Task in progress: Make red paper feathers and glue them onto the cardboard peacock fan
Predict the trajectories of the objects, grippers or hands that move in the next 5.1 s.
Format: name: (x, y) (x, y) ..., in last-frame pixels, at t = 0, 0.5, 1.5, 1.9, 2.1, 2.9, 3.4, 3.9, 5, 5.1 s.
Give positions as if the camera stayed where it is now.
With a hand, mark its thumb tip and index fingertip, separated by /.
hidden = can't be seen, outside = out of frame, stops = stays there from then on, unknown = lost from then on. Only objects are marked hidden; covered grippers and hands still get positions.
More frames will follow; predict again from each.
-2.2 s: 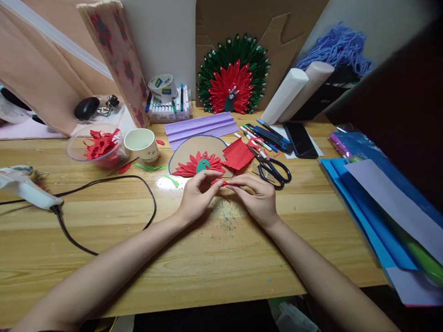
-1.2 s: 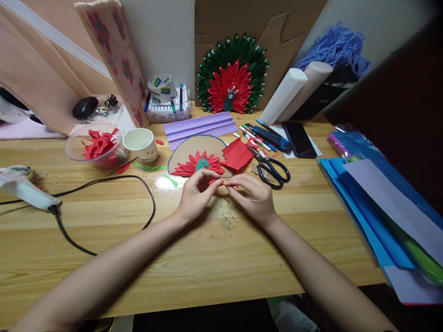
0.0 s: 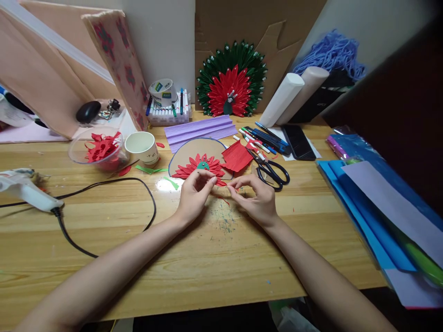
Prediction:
red paper feather: (221, 184) (220, 183) (220, 181) (221, 183) (223, 182) (223, 180) (218, 184) (192, 163) (183, 162) (183, 164)
left hand: (217, 179)/(214, 178) (215, 180)/(214, 176) (206, 173)/(203, 172) (224, 187)/(224, 177) (220, 184)/(223, 178) (214, 180)/(219, 178) (224, 187)/(222, 179) (192, 164)/(195, 160) (180, 161)/(187, 162) (180, 162)/(187, 162)
right hand: (232, 187)/(236, 190) (233, 187)/(235, 191) (234, 186)/(237, 190) (232, 186)/(237, 189) (233, 184)/(238, 188) (236, 184)/(236, 186) (231, 187)/(232, 188) (230, 187)/(229, 181) (226, 191)/(224, 183) (226, 190)/(223, 183)

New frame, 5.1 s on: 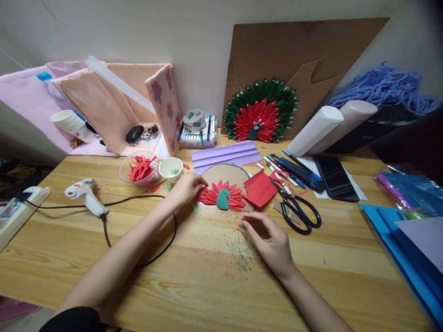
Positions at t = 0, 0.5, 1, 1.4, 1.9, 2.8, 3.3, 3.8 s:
right hand: (246, 225)/(244, 217) (214, 193)/(213, 190) (212, 192)/(213, 193) (212, 188)/(213, 193) (211, 191)/(210, 190) (210, 187)/(211, 188) (210, 190)/(213, 191) (213, 189)/(214, 191)

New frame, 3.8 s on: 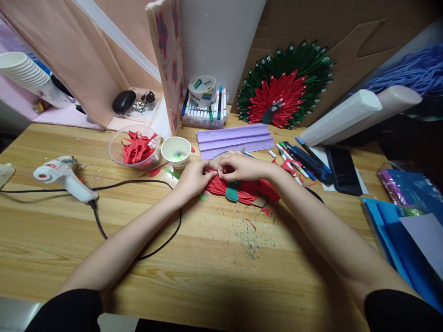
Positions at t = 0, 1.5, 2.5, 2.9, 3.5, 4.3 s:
red paper feather: (217, 172) (216, 175) (214, 176) (216, 176) (218, 174) (226, 165)
left hand: (216, 173)/(218, 172) (214, 171)/(217, 170) (213, 175)/(214, 174) (217, 172)/(211, 177) (220, 168)/(214, 172) (226, 157)/(217, 165)
right hand: (222, 176)/(223, 178) (249, 207)/(251, 211) (251, 209)/(252, 212) (248, 210)/(250, 212) (244, 200)/(244, 201) (236, 171)/(235, 170)

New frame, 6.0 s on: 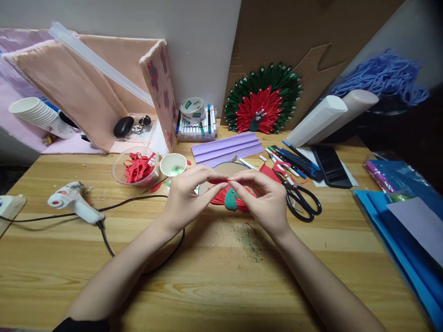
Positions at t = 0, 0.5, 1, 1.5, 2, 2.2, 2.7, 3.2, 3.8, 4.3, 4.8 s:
red paper feather: (228, 181) (230, 182) (230, 182) (230, 183) (225, 178) (223, 179) (225, 179) (223, 177) stops
left hand: (226, 186)/(229, 180) (231, 186)/(229, 181) (231, 186)/(227, 181) (233, 188)/(228, 182) (226, 174)/(221, 182) (225, 174)/(220, 182) (229, 180)/(224, 185) (220, 172)/(218, 178) (215, 175)/(212, 179) (207, 176)/(208, 183) (211, 182)/(218, 176)

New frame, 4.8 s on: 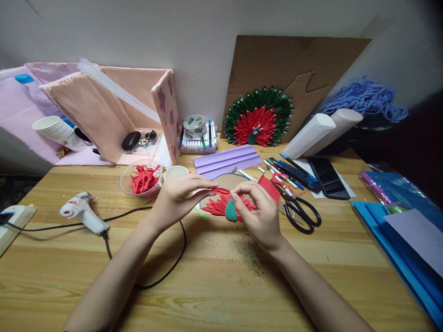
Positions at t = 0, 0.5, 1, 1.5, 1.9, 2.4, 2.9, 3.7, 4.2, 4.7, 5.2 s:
red paper feather: (221, 190) (223, 191) (222, 191) (223, 192) (221, 192) (219, 194) (218, 193) (110, 227) outside (34, 249) (64, 237)
white hot glue gun: (83, 210) (83, 210) (83, 210) (83, 210) (83, 210) (83, 210) (83, 210) (83, 210) (91, 221) (106, 196) (123, 211)
left hand: (212, 193)/(219, 187) (212, 196)/(223, 190) (211, 194)/(220, 191) (214, 192)/(217, 191) (215, 191)/(216, 182) (218, 191)/(218, 186) (216, 188)/(215, 185) (102, 231)/(102, 220) outside/(4, 293) (10, 259)/(14, 258) (53, 268)/(60, 254)
right hand: (235, 195)/(233, 195) (234, 196)/(232, 196) (233, 196)/(232, 197) (234, 196)/(233, 196) (232, 198)/(230, 199) (231, 200)/(229, 199) (229, 200)/(229, 201) (168, 231)/(169, 235) (88, 240)/(98, 221) (91, 224)/(96, 215) (115, 231)/(127, 237)

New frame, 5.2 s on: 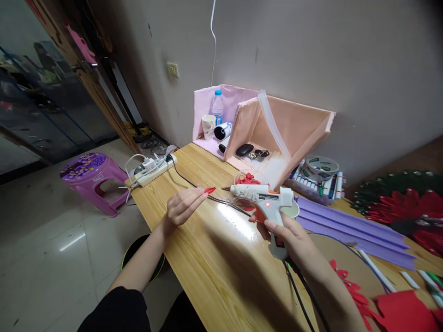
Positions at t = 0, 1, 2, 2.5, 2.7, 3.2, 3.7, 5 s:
red paper feather: (210, 190) (218, 188) (217, 189) (191, 169) (202, 177) (324, 245) (320, 242) (317, 243)
white hot glue gun: (267, 205) (267, 202) (266, 202) (219, 189) (204, 185) (208, 182) stops
left hand: (197, 203)/(206, 198) (206, 200)/(217, 196) (203, 200)/(214, 198) (187, 172)/(185, 168) (199, 181)/(196, 176) (317, 240)/(311, 232) (318, 234)/(318, 235) (312, 233)/(314, 238)
right hand: (264, 217)/(255, 223) (263, 212)/(266, 229) (261, 213)/(263, 229) (213, 199)/(213, 198) (201, 193)/(202, 192) (294, 286)/(286, 290) (329, 256)/(322, 254) (329, 260)/(328, 260)

